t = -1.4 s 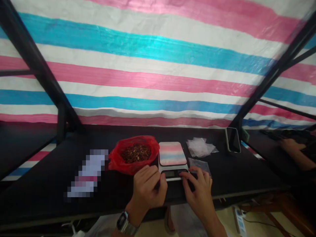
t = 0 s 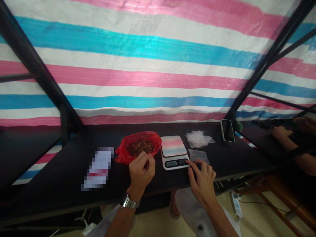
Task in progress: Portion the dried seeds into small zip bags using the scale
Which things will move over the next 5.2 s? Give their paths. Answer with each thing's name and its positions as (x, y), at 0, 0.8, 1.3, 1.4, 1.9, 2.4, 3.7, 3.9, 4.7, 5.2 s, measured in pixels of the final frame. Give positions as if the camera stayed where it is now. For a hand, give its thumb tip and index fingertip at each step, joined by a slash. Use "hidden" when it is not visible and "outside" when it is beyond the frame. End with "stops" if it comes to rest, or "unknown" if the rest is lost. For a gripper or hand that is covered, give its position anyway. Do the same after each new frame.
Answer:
red plastic bag of dried seeds: (139, 147) (139, 147) (139, 147) (139, 147) (139, 147) (139, 147) (132, 144) (133, 145) (137, 148) (135, 149)
small clear plastic scoop cup: hidden hidden hidden hidden hidden hidden (139, 143) (137, 140) (146, 145) (135, 149)
left hand: (150, 154)/(149, 169) (147, 156)/(147, 172) (152, 160)/(152, 176) (153, 161)/(153, 177) (151, 166)/(151, 181) (181, 180)/(180, 192) (142, 152)/(139, 141) (140, 150)/(139, 142) (131, 155)/(128, 144) (125, 155)/(122, 146)
right hand: (191, 168)/(186, 161) (191, 163)/(187, 161) (192, 167)/(188, 161) (191, 166)/(187, 160) (190, 164)/(186, 161) (198, 166)/(193, 163) (146, 146)/(139, 137) (138, 147)/(136, 132) (152, 146)/(146, 145) (141, 151)/(135, 145)

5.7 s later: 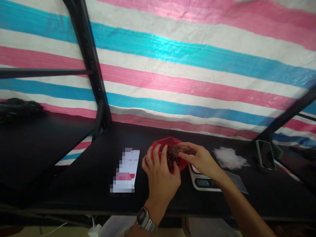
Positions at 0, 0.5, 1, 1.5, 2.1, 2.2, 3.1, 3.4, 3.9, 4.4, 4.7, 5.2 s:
red plastic bag of dried seeds: (169, 153) (172, 158) (178, 151) stops
small clear plastic scoop cup: (177, 152) (185, 178) (186, 179) (186, 179) (186, 179) (186, 179) (186, 179) (186, 179) hidden hidden hidden hidden
small clear zip bag: (237, 182) (237, 182) (226, 174) (231, 175) (190, 155) (187, 150) (188, 163) (189, 161) (192, 166) (195, 171) (195, 172) (194, 174)
left hand: (171, 161)/(168, 147) (164, 164)/(165, 150) (175, 171)/(179, 159) (188, 189)/(199, 182) (187, 160)/(187, 164) (183, 156)/(181, 162) (187, 166)/(188, 153) (192, 169)/(187, 151) (198, 173)/(198, 160) (199, 174)/(198, 159) (194, 173)/(201, 161) (207, 182)/(196, 166)
right hand: (179, 154)/(175, 147) (185, 185)/(182, 173) (226, 173)/(227, 178) (229, 172)/(228, 177) (188, 154)/(187, 156) (182, 152)/(181, 156) (190, 160)/(190, 162) (190, 159)/(191, 162) (190, 169)/(182, 148) (190, 167)/(183, 151) (189, 170)/(181, 150) (192, 165)/(185, 149)

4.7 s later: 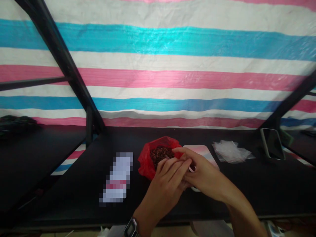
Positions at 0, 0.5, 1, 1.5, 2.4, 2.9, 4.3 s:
small clear plastic scoop cup: hidden hidden (179, 180) (184, 168) (171, 147) (167, 146) (171, 150)
small clear zip bag: (184, 176) (182, 180) (160, 159) (161, 153) (167, 153) (165, 155) (145, 159)
left hand: (186, 176)/(193, 162) (198, 188)/(187, 168) (170, 162)/(161, 146) (166, 154)/(159, 144) (169, 155)/(167, 141) (169, 154)/(164, 141) (149, 161)/(146, 149)
right hand: (181, 173)/(171, 152) (182, 169)/(174, 150) (181, 192)/(178, 179) (184, 174)/(180, 168) (179, 148)/(165, 139) (175, 147)/(164, 145) (171, 151)/(168, 145)

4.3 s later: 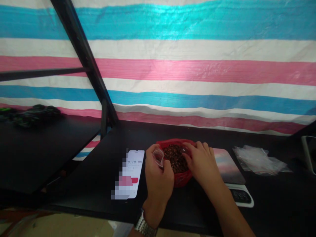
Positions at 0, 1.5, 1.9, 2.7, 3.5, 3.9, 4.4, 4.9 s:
small clear plastic scoop cup: (186, 150) (179, 147) (178, 147) (182, 149) (173, 154) (186, 146) (187, 147) (184, 144)
small clear zip bag: (159, 158) hidden (158, 155) (160, 157) (155, 156) (176, 156) stops
right hand: (185, 152)/(183, 144) (180, 150)/(179, 142) (181, 150)/(180, 142) (180, 152)/(179, 142) (175, 155)/(172, 146) (190, 145)/(188, 137) (189, 152)/(186, 135) (190, 150)/(183, 135)

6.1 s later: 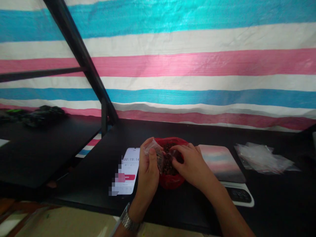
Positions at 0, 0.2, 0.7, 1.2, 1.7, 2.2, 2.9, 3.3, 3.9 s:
small clear plastic scoop cup: (173, 154) (172, 153) (170, 155) (169, 155) (174, 149) (182, 136) (182, 130) (173, 152) (166, 162)
small clear zip bag: (156, 154) (154, 149) (153, 148) (151, 151) (153, 146) (174, 146) (173, 142) (152, 144) (151, 161)
left hand: (152, 146)/(152, 140) (155, 144)/(151, 137) (155, 143)/(150, 139) (149, 143)/(145, 139) (158, 142)/(150, 137) (177, 149)/(171, 131) (177, 141)/(171, 124) (157, 132)/(152, 125) (161, 147)/(160, 144)
right hand: (174, 158)/(169, 152) (176, 153)/(172, 147) (175, 154)/(168, 151) (167, 155)/(166, 150) (176, 144)/(174, 143) (181, 139)/(179, 132) (185, 135)/(184, 124) (173, 155)/(171, 150) (163, 159)/(161, 160)

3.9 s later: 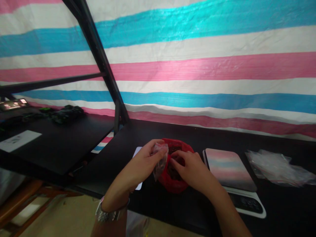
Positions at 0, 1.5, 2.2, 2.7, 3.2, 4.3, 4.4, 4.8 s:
small clear plastic scoop cup: (173, 162) (182, 152) (181, 150) (192, 137) (192, 132) (191, 152) stops
small clear zip bag: (160, 160) (157, 149) (152, 144) (181, 148) (175, 144) (222, 152) (223, 157) (222, 164)
left hand: (170, 147)/(168, 144) (166, 137)/(162, 136) (165, 137)/(157, 130) (187, 149)/(186, 140) (182, 142)/(178, 134) (193, 138)/(184, 131) (191, 135)/(182, 130) (190, 136)/(183, 129)
right hand: (171, 159)/(168, 160) (182, 150)/(180, 151) (183, 145)/(180, 147) (193, 139)/(191, 133) (193, 136)/(193, 128) (227, 138)/(225, 144) (229, 144)/(227, 150) (239, 146)/(234, 145)

